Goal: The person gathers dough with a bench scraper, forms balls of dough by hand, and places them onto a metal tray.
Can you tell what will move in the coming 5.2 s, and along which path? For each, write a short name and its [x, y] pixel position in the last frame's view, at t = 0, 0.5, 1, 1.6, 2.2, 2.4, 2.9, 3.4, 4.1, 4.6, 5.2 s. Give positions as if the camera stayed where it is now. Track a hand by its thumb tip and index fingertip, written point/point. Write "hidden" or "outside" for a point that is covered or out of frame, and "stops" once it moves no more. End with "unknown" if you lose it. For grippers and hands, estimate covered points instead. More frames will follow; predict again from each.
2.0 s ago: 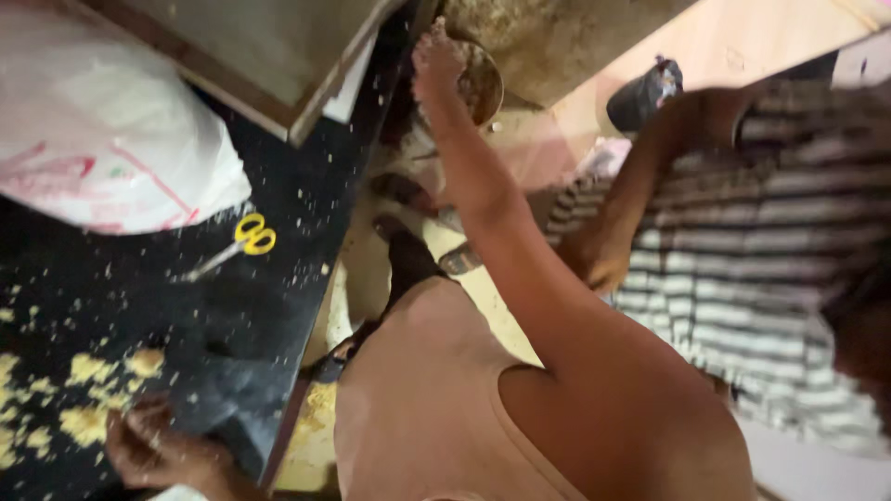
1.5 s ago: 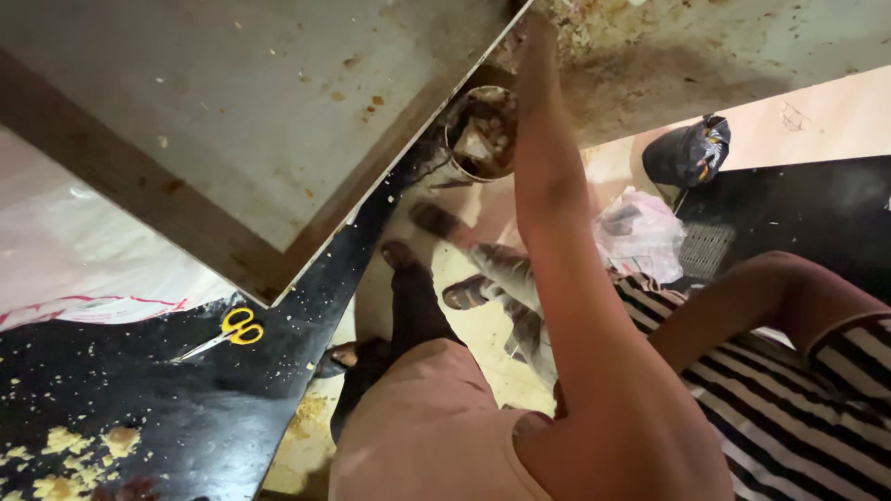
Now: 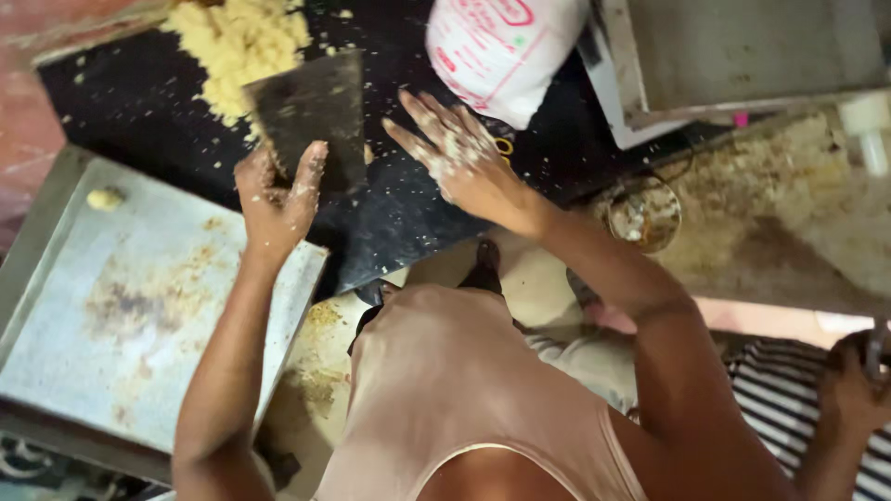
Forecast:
rectangular metal bench scraper: [309, 122] [387, 154] [400, 164] [332, 133] [282, 131] [287, 127] [291, 147] [339, 198] [329, 202] [318, 161] [235, 139]
left hand: [320, 142]/[306, 155] [354, 190]/[346, 175] [361, 187]/[365, 175] [311, 160]/[310, 143] [279, 151]/[271, 130] [282, 149]/[274, 139] [293, 162]/[293, 153] [315, 173]/[342, 171] [304, 184]/[328, 177] [291, 145]/[297, 141] [220, 136]/[224, 136]
right hand: [442, 163]/[392, 122] [344, 133]/[312, 103] [407, 220]/[336, 73] [329, 119]/[322, 9] [424, 22]/outside [404, 33]/outside [377, 14]/outside [436, 217]/[265, 85] [423, 263]/[357, 187] [323, 120]/[286, 79] [319, 136]/[302, 69]

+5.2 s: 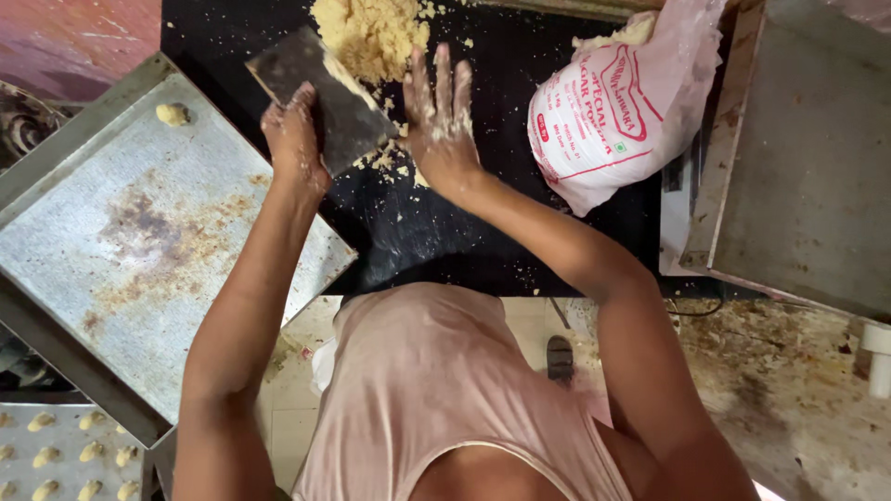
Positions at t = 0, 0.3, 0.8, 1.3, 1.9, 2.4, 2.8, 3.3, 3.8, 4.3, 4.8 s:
rectangular metal bench scraper: [323, 100] [374, 116] [382, 119] [395, 126] [401, 160] [422, 172] [382, 134] [424, 167] [378, 128] [372, 116] [405, 144]
left hand: [312, 92]/[315, 93] [358, 102]/[361, 99] [366, 103]/[372, 107] [379, 107]/[387, 111] [395, 144]/[411, 147] [415, 144]/[429, 154] [373, 116]/[386, 124] [413, 147]/[428, 154] [376, 136]/[360, 146] [374, 121]/[349, 141] [408, 153]/[363, 163]
right hand: [395, 129]/[409, 69] [380, 128]/[379, 71] [395, 138]/[398, 72] [417, 149]/[399, 99] [571, 39]/outside [586, 86]/[484, 22] [578, 95]/[495, 49] [581, 92]/[492, 27] [417, 154]/[395, 118] [410, 103]/[383, 73] [390, 127]/[368, 92]

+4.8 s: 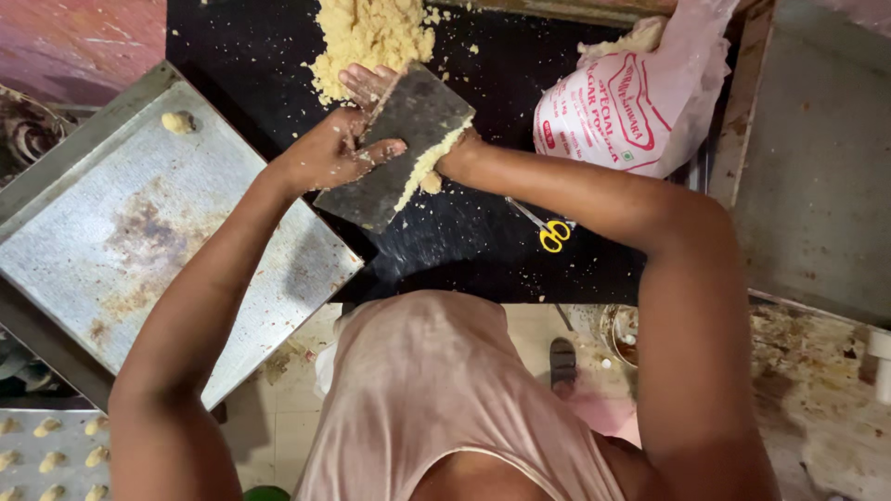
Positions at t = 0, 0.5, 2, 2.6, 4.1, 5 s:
rectangular metal bench scraper: [395, 146] [382, 142] [252, 58] [240, 61] [171, 143] [171, 143]
left hand: [398, 156]/[354, 166] [388, 152]/[356, 167] [240, 35]/[227, 25] [254, 84]/[199, 38] [257, 273]/[248, 247] [291, 253]/[286, 229]
right hand: [380, 129]/[358, 96] [401, 140]/[373, 116] [431, 116]/[434, 101] [400, 112]/[422, 84] [381, 181]/[376, 159] [385, 194]/[369, 181]

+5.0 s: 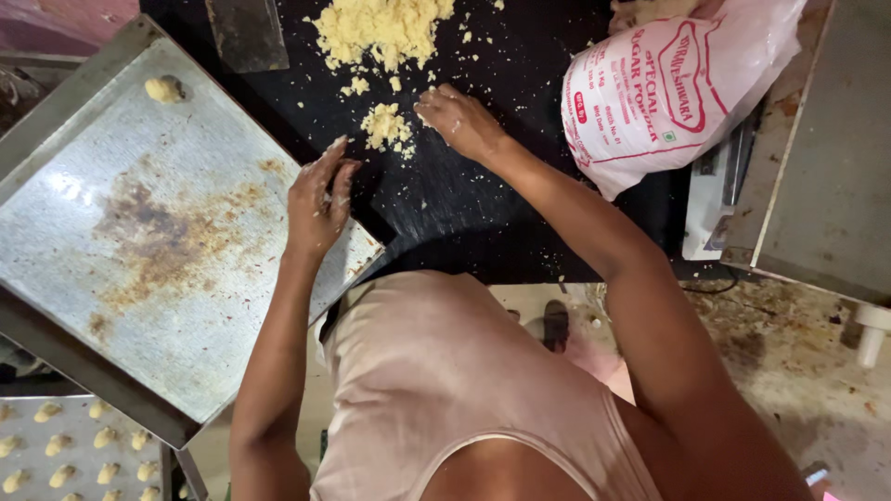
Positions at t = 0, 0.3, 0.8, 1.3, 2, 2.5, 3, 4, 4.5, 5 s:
small yellow dough ball: [427, 100] [432, 108] [441, 122] [449, 137] [436, 121] hidden hidden [215, 168] [166, 173] [166, 173]
left hand: [350, 170]/[346, 143] [380, 136]/[377, 106] [427, 122]/[423, 45] [425, 109]/[445, 72] [401, 135]/[401, 114] [376, 174]/[358, 142] [253, 255]/[216, 235] [196, 187]/[195, 160] [207, 226]/[192, 201] [248, 223]/[231, 198]
right hand: [429, 120]/[412, 105] [428, 127]/[410, 104] [440, 124]/[434, 119] [444, 154]/[448, 117] [458, 140]/[435, 124] [442, 151]/[429, 125] [390, 165]/[384, 162] [336, 186]/[346, 153] unknown

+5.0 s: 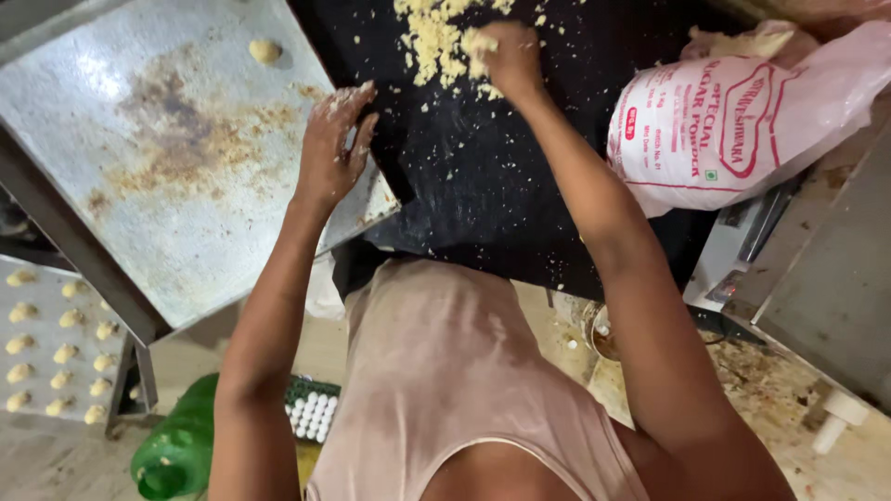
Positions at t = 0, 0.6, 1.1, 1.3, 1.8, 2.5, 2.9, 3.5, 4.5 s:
small yellow dough ball: hidden hidden [487, 73] [481, 74] [485, 89] hidden hidden [454, 122] [457, 119]
left hand: [371, 124]/[367, 91] [354, 140]/[355, 112] [359, 157]/[360, 128] [361, 164]/[360, 135] [381, 164]/[383, 136] [383, 174]/[385, 144] [389, 165]/[390, 133] [395, 159]/[399, 126] [347, 162]/[342, 132]
right hand: [487, 52]/[476, 36] [496, 51]/[495, 16] [511, 88]/[484, 49] [499, 85]/[479, 67] [491, 107]/[479, 89] [461, 141]/[445, 119] [456, 144]/[437, 112] [463, 133]/[453, 112] [457, 142]/[451, 122]

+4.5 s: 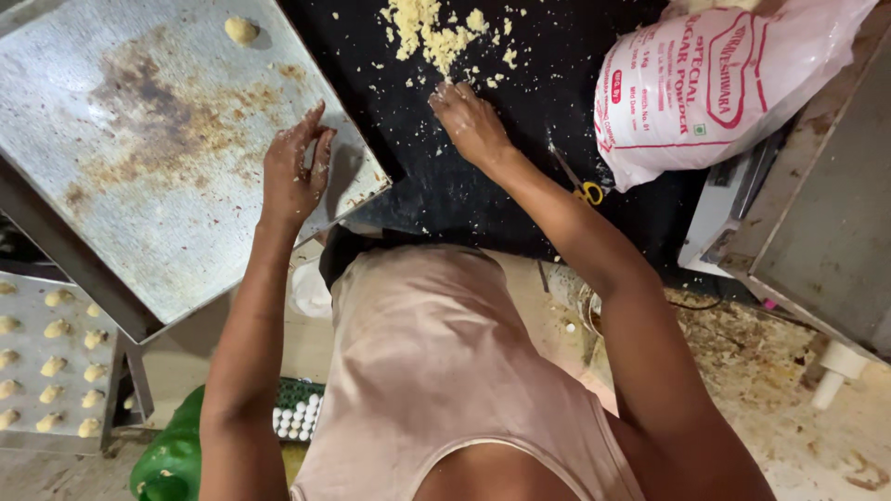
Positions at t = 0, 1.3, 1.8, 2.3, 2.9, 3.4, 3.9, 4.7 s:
small yellow dough ball: [440, 95] [479, 123] [483, 106] [486, 92] [374, 97] [327, 96] [308, 98] [308, 98]
left hand: [330, 138]/[323, 106] [360, 127]/[360, 98] [357, 121]/[354, 92] [353, 119]/[349, 89] [358, 116]/[359, 88] [350, 108]/[353, 73] [345, 137]/[335, 106] [365, 155]/[365, 124]
right hand: [441, 119]/[434, 98] [486, 107]/[486, 83] [492, 104]/[498, 79] [498, 89]/[489, 73] [465, 72]/[471, 50] [462, 63]/[504, 13] outside [470, 112]/[464, 79]

